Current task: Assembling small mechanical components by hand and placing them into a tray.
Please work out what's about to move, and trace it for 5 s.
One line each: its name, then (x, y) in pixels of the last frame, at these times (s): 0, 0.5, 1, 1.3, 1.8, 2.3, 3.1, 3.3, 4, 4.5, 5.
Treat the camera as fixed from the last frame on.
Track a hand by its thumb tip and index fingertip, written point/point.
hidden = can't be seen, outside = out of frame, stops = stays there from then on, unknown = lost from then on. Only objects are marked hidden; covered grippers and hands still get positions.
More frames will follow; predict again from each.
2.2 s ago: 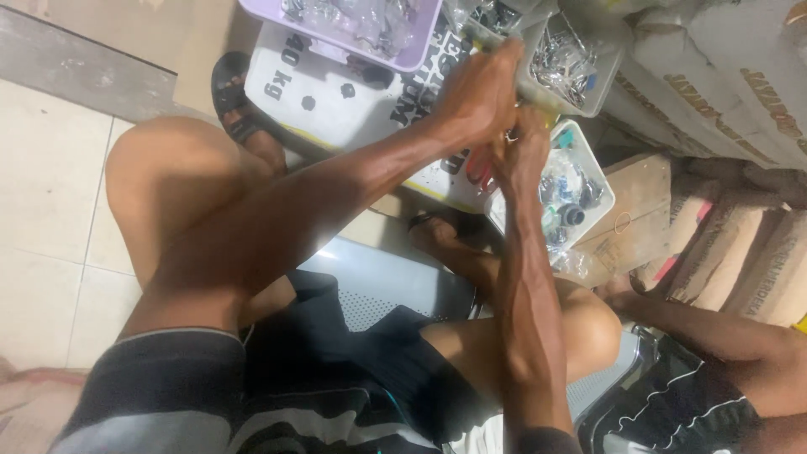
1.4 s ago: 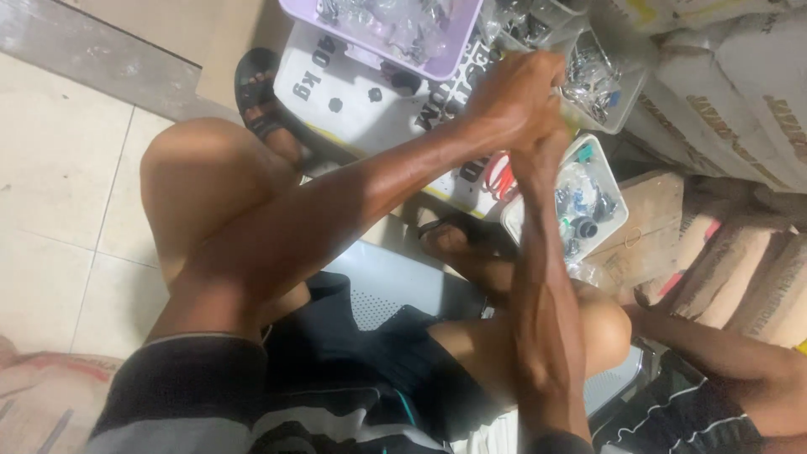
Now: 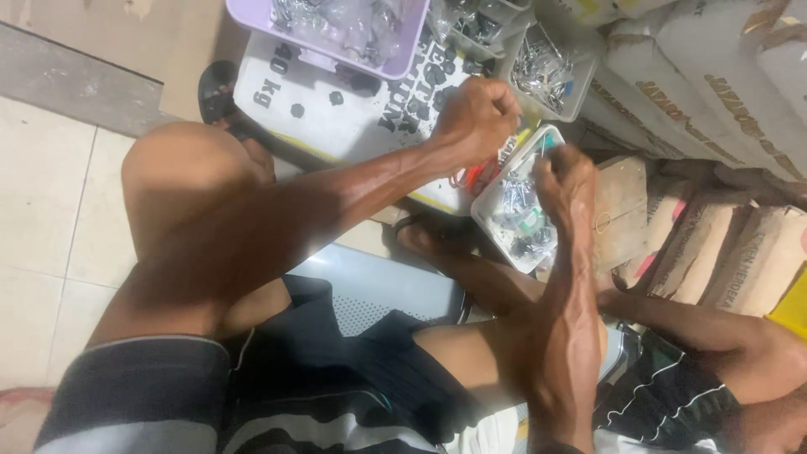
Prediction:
small silver screw: hidden (520, 118) (517, 96) (507, 97) hidden hidden hidden hidden hidden hidden hidden
small dark washer: hidden hidden hidden hidden hidden hidden hidden hidden hidden (548, 122) (512, 127)
left hand: (513, 121)/(513, 126) (513, 98)/(517, 112) (503, 86)/(506, 94) (492, 87)/(502, 96) (487, 101)/(490, 102) (513, 67)/(517, 74) (500, 113)/(495, 115) (494, 104)/(505, 119) (478, 106)/(488, 117) (482, 109)/(491, 105) (490, 98)/(495, 100)
right hand: (546, 164)/(538, 169) (527, 139)/(519, 157) (516, 103)/(527, 78) (503, 105)/(510, 96) (492, 105)/(497, 118) (462, 116)/(473, 124) (508, 114)/(507, 125) (544, 140)/(542, 148) (531, 177)/(529, 176) (553, 129)/(552, 119) (518, 129)/(509, 118)

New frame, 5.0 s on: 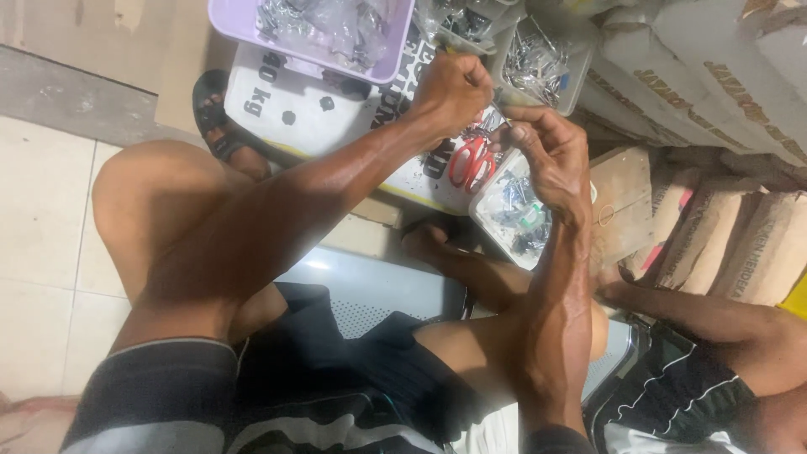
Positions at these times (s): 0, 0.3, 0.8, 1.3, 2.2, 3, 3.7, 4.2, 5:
small dark washer: (506, 125) (502, 121) (483, 110) hidden hidden hidden hidden hidden hidden
small silver screw: hidden hidden hidden hidden hidden hidden hidden (431, 104) (447, 95)
left hand: (483, 94)/(488, 97) (473, 94)/(481, 95) (473, 98)/(480, 114) (478, 111)/(481, 99) (486, 105)/(496, 127) (450, 114)/(451, 104) (433, 128)/(430, 134) (462, 113)/(456, 110) (466, 100)/(467, 103)
right hand: (512, 127)/(502, 115) (513, 121)/(505, 110) (482, 113)/(485, 110) (496, 127)/(494, 127) (505, 191)/(514, 204) (472, 131)/(471, 132) (502, 120)/(512, 118) (482, 102)/(486, 96) (484, 108)/(492, 81)

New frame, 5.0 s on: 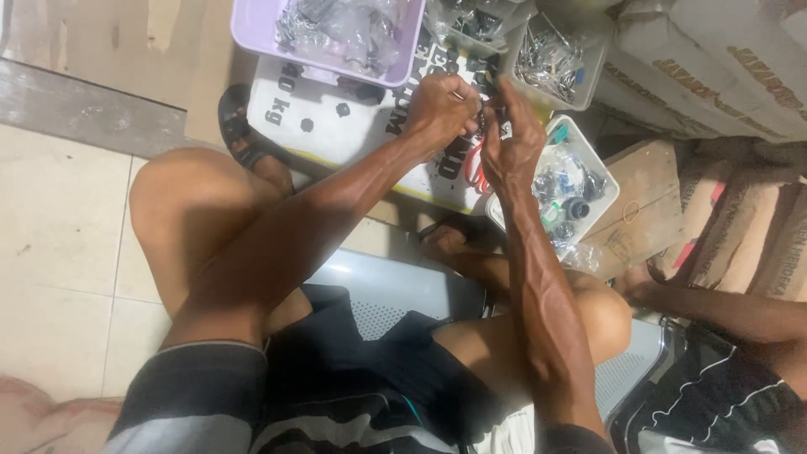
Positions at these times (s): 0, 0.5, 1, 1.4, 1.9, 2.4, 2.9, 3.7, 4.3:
small silver screw: (459, 96) (461, 84) hidden hidden hidden (447, 96) (475, 114) hidden hidden
left hand: (478, 100)/(479, 103) (474, 86)/(480, 96) (440, 124)/(440, 120) (436, 107)/(439, 109) (439, 103)/(446, 116) (459, 108)/(462, 107) (468, 114)/(473, 116) (439, 121)/(437, 119) (449, 127)/(458, 119)
right hand: (496, 106)/(503, 79) (484, 109)/(488, 85) (466, 116)/(470, 122) (459, 129)/(461, 139) (503, 127)/(492, 121) (487, 117)/(483, 121) (482, 116)/(481, 115) (524, 142)/(528, 144) (544, 177)/(556, 176)

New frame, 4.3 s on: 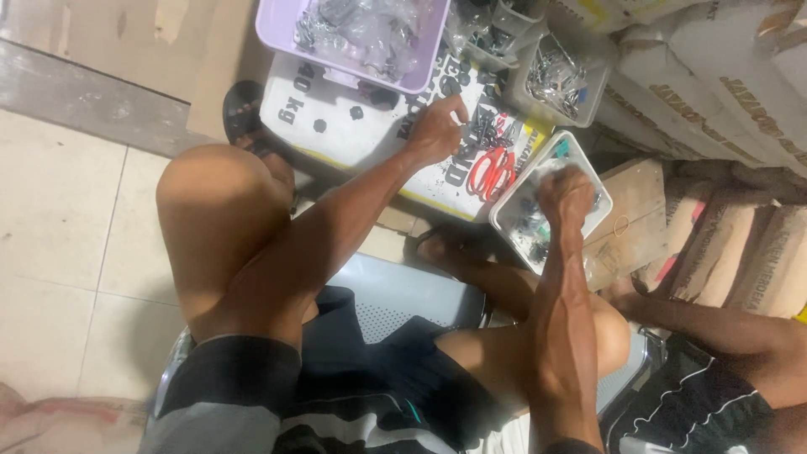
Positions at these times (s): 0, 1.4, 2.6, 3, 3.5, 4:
left hand: (459, 133)/(468, 126) (488, 117)/(485, 117) (453, 142)/(450, 140) (460, 135)/(458, 136) stops
right hand: (542, 188)/(553, 187) (505, 133)/(494, 131) (479, 135)/(488, 126) (528, 187)/(531, 188) (540, 182)/(534, 182) (531, 191)/(529, 192)

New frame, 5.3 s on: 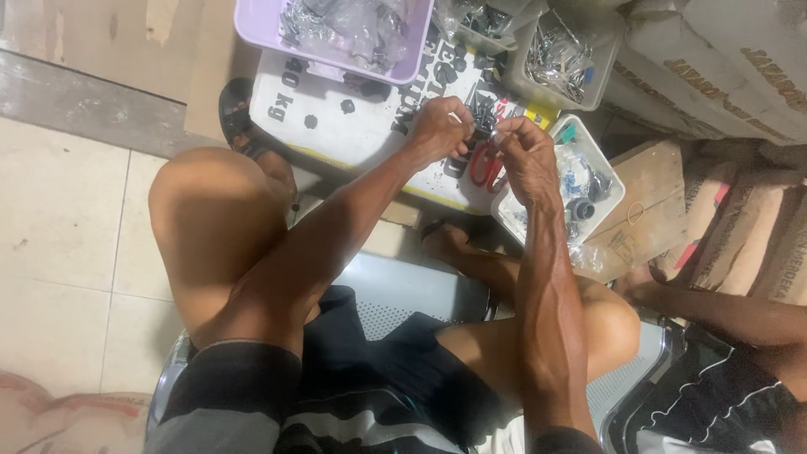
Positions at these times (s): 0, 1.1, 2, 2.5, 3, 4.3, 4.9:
small silver screw: (454, 117) (487, 114) hidden hidden hidden hidden hidden
left hand: (468, 129)/(469, 123) (482, 109)/(486, 112) (448, 96)/(458, 90) (511, 123)/(510, 125) (485, 99)/(500, 91) (483, 94)/(489, 86) (466, 101)/(475, 97)
right hand: (490, 134)/(493, 126) (492, 119)/(495, 116) (486, 146)/(483, 145) (524, 135)/(521, 132) (531, 181)/(538, 175) (512, 116)/(511, 114) (493, 118)/(491, 120)

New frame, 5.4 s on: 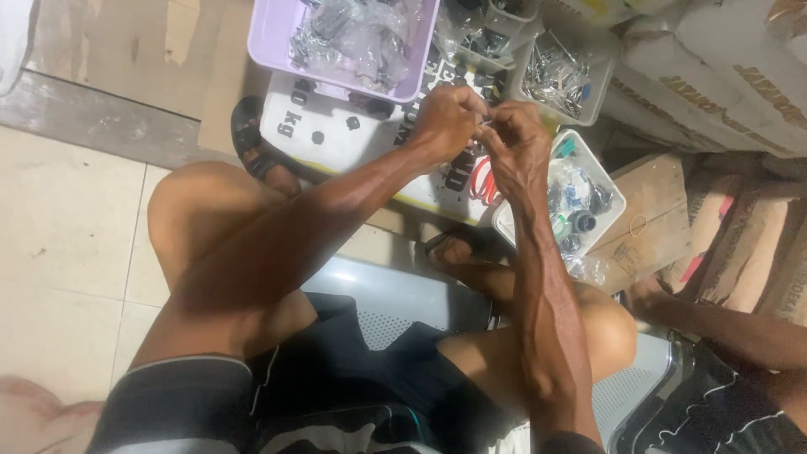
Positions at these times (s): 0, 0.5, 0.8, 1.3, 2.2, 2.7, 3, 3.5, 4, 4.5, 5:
small dark washer: hidden hidden hidden hidden hidden (503, 131) (491, 136) (484, 134) (476, 116) hidden hidden
left hand: (475, 114)/(487, 112) (445, 154)/(444, 134) (437, 162)/(441, 149) (470, 139)/(470, 145) (463, 121)/(469, 129) (466, 124)/(470, 128) (463, 124)/(469, 127) (469, 116)/(477, 128) (462, 114)/(470, 121) (440, 172)/(436, 159) (431, 161)/(431, 149)
right hand: (481, 125)/(489, 116) (479, 147)/(483, 143) (469, 167)/(468, 166) (482, 146)/(485, 141) (552, 152)/(559, 148) (495, 136)/(504, 125) (487, 140)/(497, 132) (485, 135)/(483, 139) (476, 121)/(475, 120) (482, 131)/(479, 126) (502, 156)/(503, 144)

